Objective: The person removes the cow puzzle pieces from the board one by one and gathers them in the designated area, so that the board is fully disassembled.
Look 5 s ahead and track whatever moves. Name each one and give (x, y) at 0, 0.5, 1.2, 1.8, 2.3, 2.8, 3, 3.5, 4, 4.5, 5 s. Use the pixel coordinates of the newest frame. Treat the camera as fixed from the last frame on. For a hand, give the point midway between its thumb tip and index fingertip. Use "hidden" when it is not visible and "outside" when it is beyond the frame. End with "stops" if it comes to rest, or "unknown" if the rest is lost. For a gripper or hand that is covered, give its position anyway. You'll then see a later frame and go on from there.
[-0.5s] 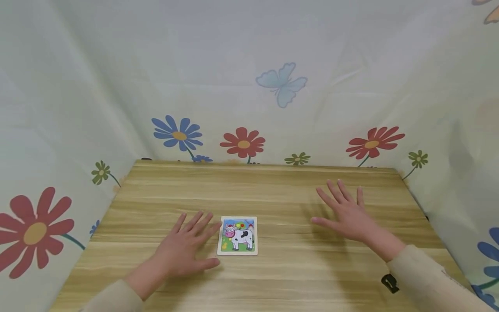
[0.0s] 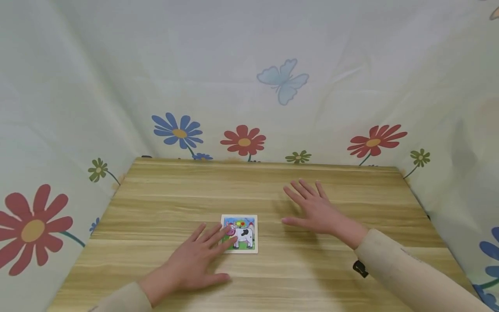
right hand: (279, 202) (254, 207) (230, 218) (225, 221) (226, 219) stops

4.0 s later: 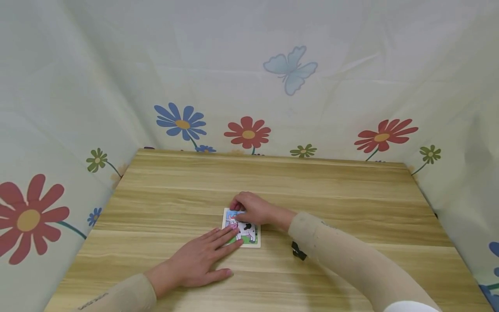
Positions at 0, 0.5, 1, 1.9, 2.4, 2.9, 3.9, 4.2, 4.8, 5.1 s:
blue puzzle piece with cow's horns: (232, 215) (232, 214) (231, 215) (280, 187) (284, 186) stops
right hand: (229, 212) (227, 212) (228, 210) (276, 182) (280, 181) (279, 181) (279, 183) (278, 183) (258, 186) (244, 200)

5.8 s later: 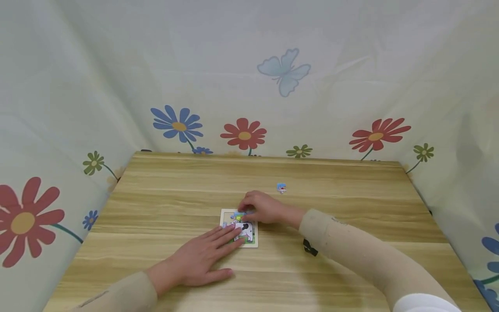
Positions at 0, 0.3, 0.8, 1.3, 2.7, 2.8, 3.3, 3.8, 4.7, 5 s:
puzzle piece with yellow and red shapes: (238, 217) (238, 217) (238, 216) (238, 216) (277, 187) (283, 187) (297, 187) stops
right hand: (236, 214) (235, 214) (235, 213) (235, 212) (275, 185) (280, 184) (293, 183) stops

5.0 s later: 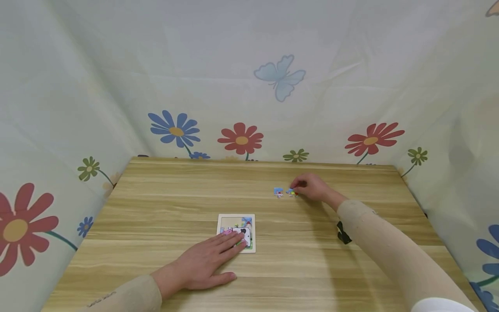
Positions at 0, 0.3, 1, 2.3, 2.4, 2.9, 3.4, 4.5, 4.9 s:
blue puzzle piece with red-roofed tower: (248, 222) (248, 222) (248, 222) (247, 221) (247, 221) (247, 221) (247, 221) (297, 199) (308, 196)
right hand: (288, 188) (285, 187) (257, 199) (243, 218) (243, 218) (243, 217) (242, 216) (292, 194) (303, 190)

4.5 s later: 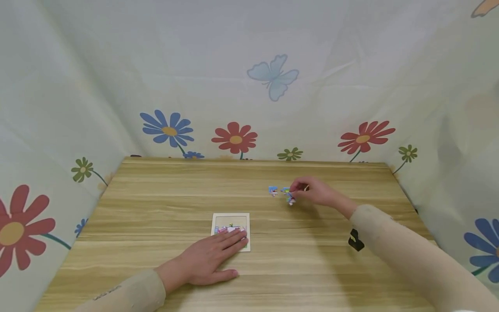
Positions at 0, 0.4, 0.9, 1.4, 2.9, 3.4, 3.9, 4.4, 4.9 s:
blue puzzle piece with red-roofed tower: (291, 198) (302, 195) (304, 193) (303, 192) hidden (302, 192) stops
right hand: (286, 193) (297, 189) (298, 187) (297, 186) (277, 188) (247, 197) (224, 211) (217, 221) (216, 226)

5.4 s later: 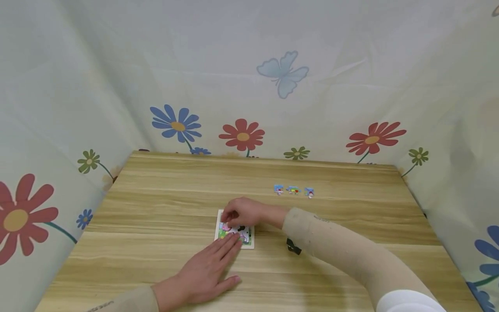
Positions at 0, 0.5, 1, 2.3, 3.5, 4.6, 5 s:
puzzle piece with pink cow snout: (226, 227) (225, 227) (226, 226) (269, 200) (280, 201) stops
right hand: (222, 222) (221, 223) (222, 223) (263, 198) (275, 199) stops

